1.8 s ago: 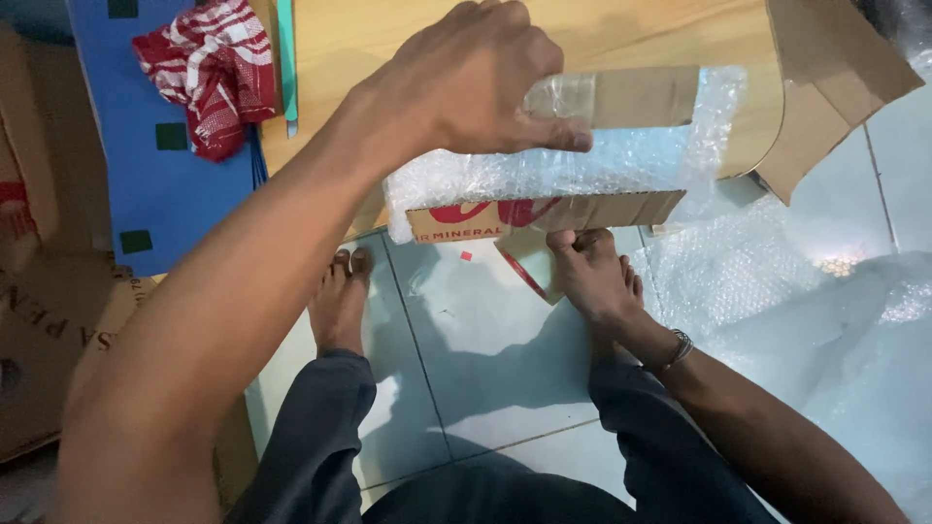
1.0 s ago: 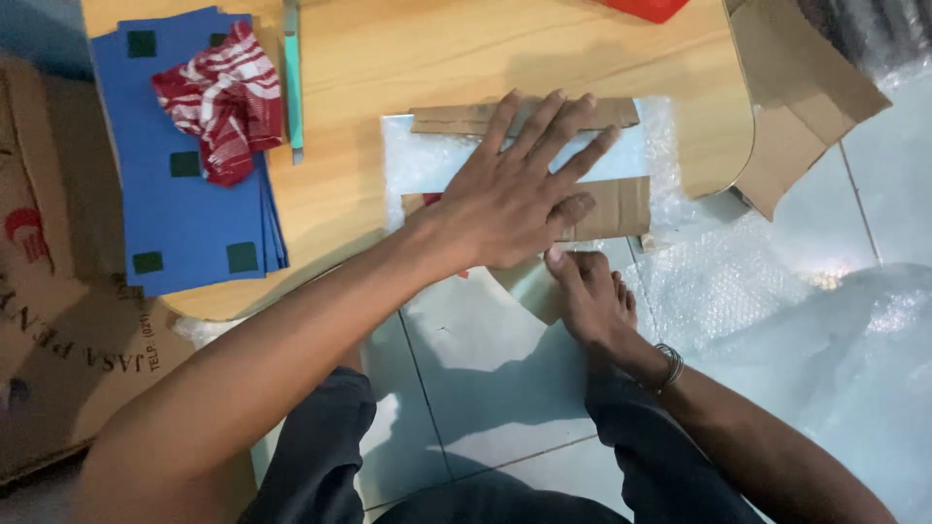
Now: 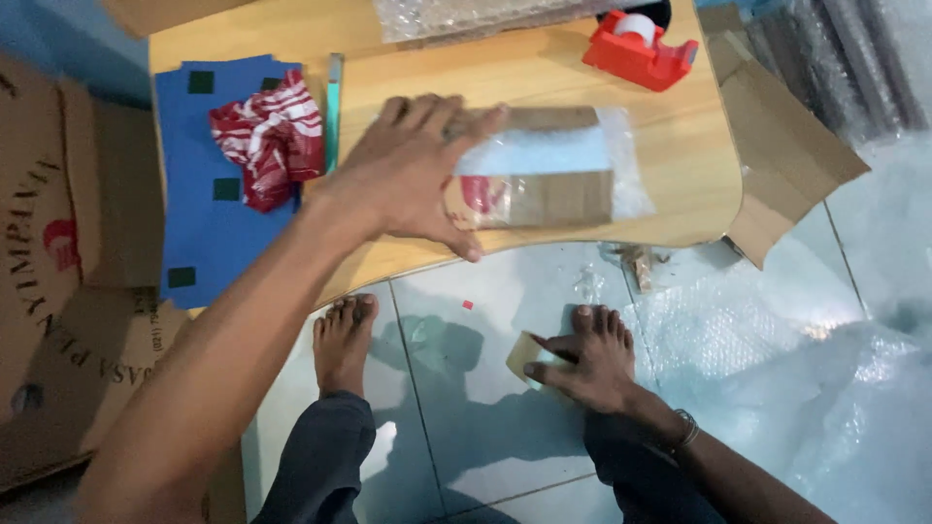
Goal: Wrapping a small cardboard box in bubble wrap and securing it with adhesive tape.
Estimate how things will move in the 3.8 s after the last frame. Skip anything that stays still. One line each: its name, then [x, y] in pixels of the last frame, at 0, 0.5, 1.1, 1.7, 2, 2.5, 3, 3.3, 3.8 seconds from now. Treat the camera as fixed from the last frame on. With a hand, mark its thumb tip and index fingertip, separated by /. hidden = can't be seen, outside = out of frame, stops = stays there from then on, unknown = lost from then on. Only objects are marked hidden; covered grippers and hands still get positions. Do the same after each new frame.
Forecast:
small flat cardboard package: [524, 167] [495, 172] stops
roll of clear packing tape: [536, 360] [555, 365] [509, 325] [202, 182] [192, 199] hidden hidden hidden hidden
sheet of bubble wrap: [728, 332] [728, 332] [728, 332] [728, 332] [728, 332] [728, 332] [728, 332] [745, 352] [736, 362]
left hand: [472, 269]/[502, 108] [503, 402]/[551, 312] [471, 356]/[497, 294] [258, 243]/[189, 219] [264, 238]/[250, 232] [671, 398]/[660, 378] [722, 403]/[720, 374] [711, 404]/[729, 363] [664, 352]/[677, 341]
right hand: [528, 378]/[535, 346] [588, 393]/[581, 379] [562, 368]/[551, 303] [604, 324]/[605, 296] [642, 328]/[641, 305] [747, 366]/[761, 358] [785, 374]/[785, 384] [818, 370]/[815, 374] [882, 408]/[868, 399]

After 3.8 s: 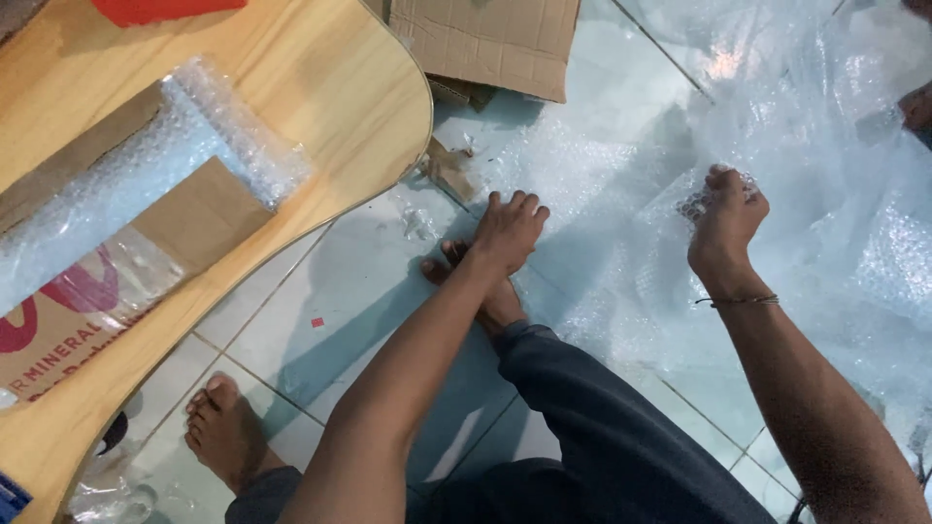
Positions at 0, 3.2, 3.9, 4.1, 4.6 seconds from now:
small flat cardboard package: [114, 240] outside outside outside outside
sheet of bubble wrap: [597, 204] [118, 153] [104, 228] outside outside
left hand: [529, 237]/[534, 219] [262, 403]/[255, 393] outside outside outside
right hand: [729, 175]/[716, 173] [205, 4]/[201, 25] [186, 80]/[209, 82] [167, 111]/[171, 101] [215, 245]/[194, 200]

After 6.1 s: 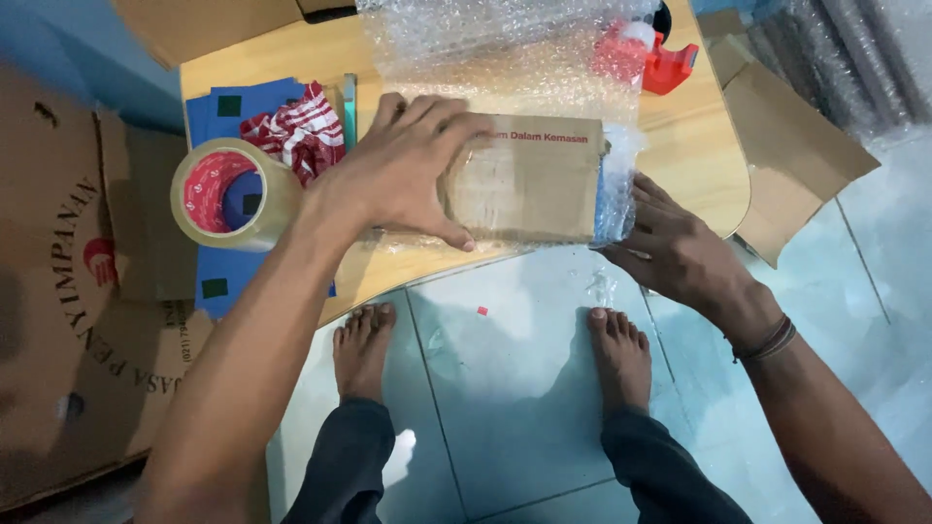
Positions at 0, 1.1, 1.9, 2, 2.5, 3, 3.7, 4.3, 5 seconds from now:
sheet of bubble wrap: [502, 87] [500, 82] [515, 66] [512, 67] [505, 67] [516, 58] [502, 57] [515, 67] [516, 61]
left hand: [458, 252]/[484, 127] [474, 233]/[500, 122] [445, 244]/[447, 222] [438, 234]/[430, 221] [438, 227]/[428, 233] [439, 244]/[431, 239] [424, 241]/[399, 223] [435, 244]/[411, 230] [450, 219]/[441, 209]
right hand: [609, 255]/[596, 233] [576, 257]/[586, 225] [563, 229]/[567, 224] [563, 227]/[569, 221] [567, 233]/[565, 230] [569, 242]/[569, 236] [572, 249]/[575, 244] [576, 239]/[585, 234] [577, 218]/[581, 200]

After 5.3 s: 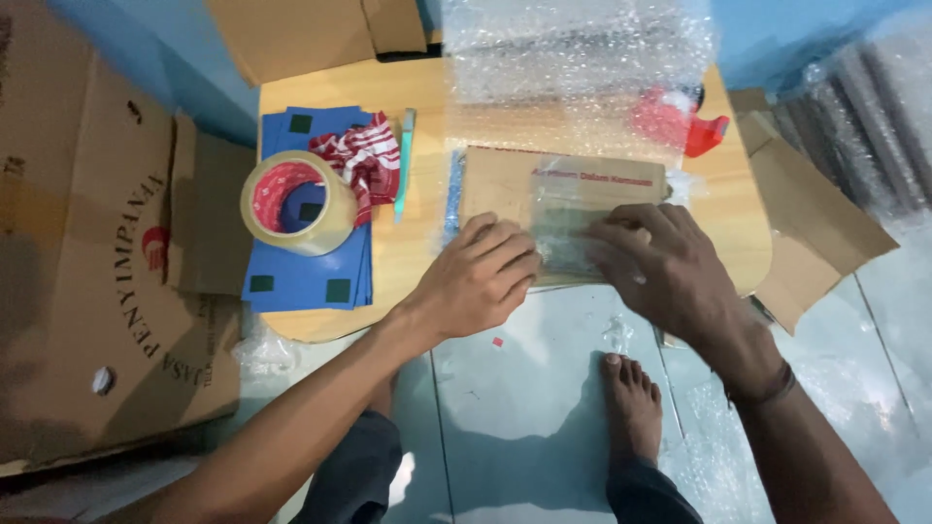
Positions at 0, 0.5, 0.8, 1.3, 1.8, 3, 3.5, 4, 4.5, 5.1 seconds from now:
sheet of bubble wrap: [571, 114] [578, 99] [571, 90] [573, 91] [577, 89] [579, 99] stops
red and white cloth: [361, 160] [361, 160] [361, 160] [361, 160] [361, 160] [361, 160] [361, 160] [361, 160] [361, 160] [366, 208]
left hand: [514, 252]/[507, 239] [516, 252]/[508, 239] [510, 243]/[504, 237] [522, 238]/[508, 232] [493, 227]/[490, 221] [479, 252]/[485, 227] [464, 223]/[463, 223] [449, 234]/[453, 221] [444, 218]/[452, 207] [373, 132]/[386, 128]
right hand: [604, 261]/[605, 238] [566, 254]/[557, 218] [556, 257]/[549, 217] [557, 249]/[549, 218] [562, 249]/[552, 221] [563, 249]/[553, 218] [562, 248]/[553, 221] [565, 249]/[554, 221] [564, 248]/[553, 221] [567, 259]/[557, 223]

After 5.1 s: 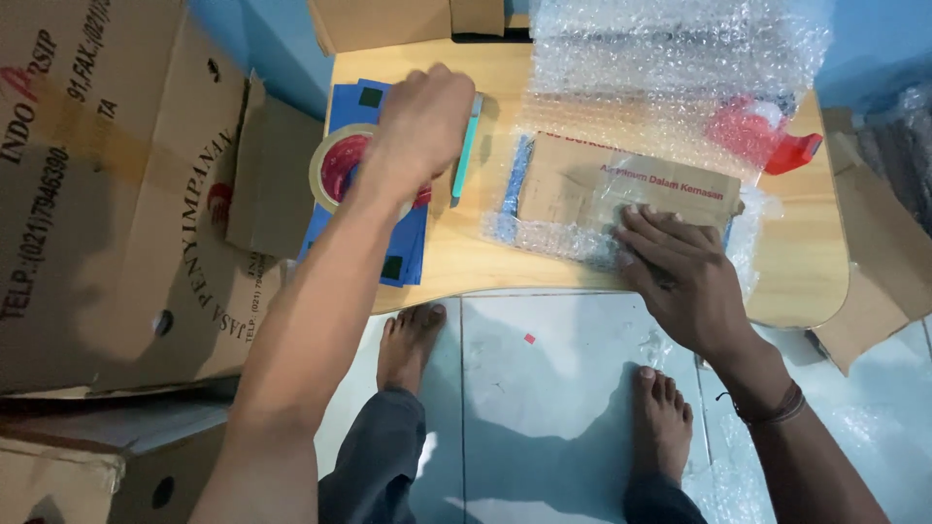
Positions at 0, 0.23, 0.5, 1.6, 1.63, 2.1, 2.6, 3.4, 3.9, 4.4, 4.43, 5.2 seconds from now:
small flat cardboard package: [623, 204] [625, 203] [626, 206] [629, 222] [628, 221] [620, 221] [635, 210] [645, 220] [617, 209] stops
sheet of bubble wrap: [660, 105] [661, 105] [660, 105] [667, 88] [673, 84] [648, 105] [653, 111] [666, 112] [655, 96] [654, 104] stops
red and white cloth: [421, 189] [434, 147] [440, 162] [419, 116] stops
red tape dispenser: [765, 135] [765, 135] [765, 135] [765, 135] [765, 135] [865, 142] outside [628, 216] [630, 210] [619, 200] [622, 205] [617, 222]
left hand: [439, 113]/[453, 110] [414, 76]/[429, 62] [463, 68]/[458, 49] [716, 190]/[714, 161] [742, 191]/[739, 164] [771, 144]/[795, 140] outside [656, 229]/[660, 166] [665, 240]/[661, 166] [643, 224]/[647, 164] [645, 230]/[648, 172] [633, 246]/[642, 189]
right hand: [623, 267]/[618, 229] [623, 267]/[619, 229] [625, 269]/[616, 229] [626, 275]/[618, 240] [628, 276]/[620, 241] [636, 291]/[641, 275] [638, 289]/[635, 271] [631, 271]/[627, 248] [613, 269]/[615, 251] [624, 261]/[619, 237] [627, 260]/[620, 237] [652, 231]/[649, 224]

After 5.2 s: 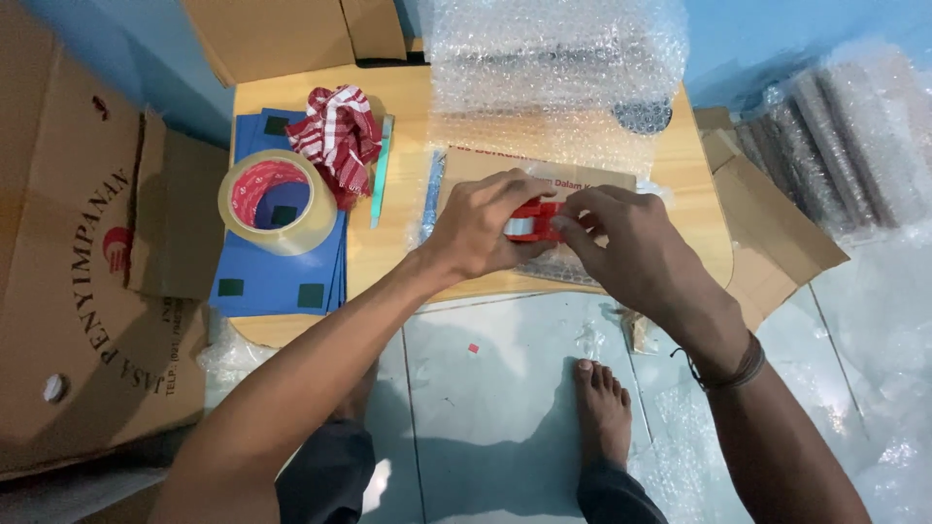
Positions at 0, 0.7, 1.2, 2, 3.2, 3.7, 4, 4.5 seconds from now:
red tape dispenser: [536, 223] [549, 227] [550, 228] [545, 227] [537, 208] [412, 190] [413, 176] [405, 182]
left hand: [555, 243]/[555, 191] [555, 252]/[553, 203] [559, 253]/[555, 206] [549, 252]/[550, 208] [554, 236]/[537, 184] [414, 218]/[395, 169] [424, 196]/[378, 156] [595, 210]/[604, 186]
right hand: [566, 228]/[563, 222] [606, 224]/[594, 248] [606, 234]/[600, 251] [595, 235]/[598, 248] [571, 289]/[600, 223] [597, 268]/[630, 203] [593, 268]/[627, 207] [597, 271]/[612, 218]

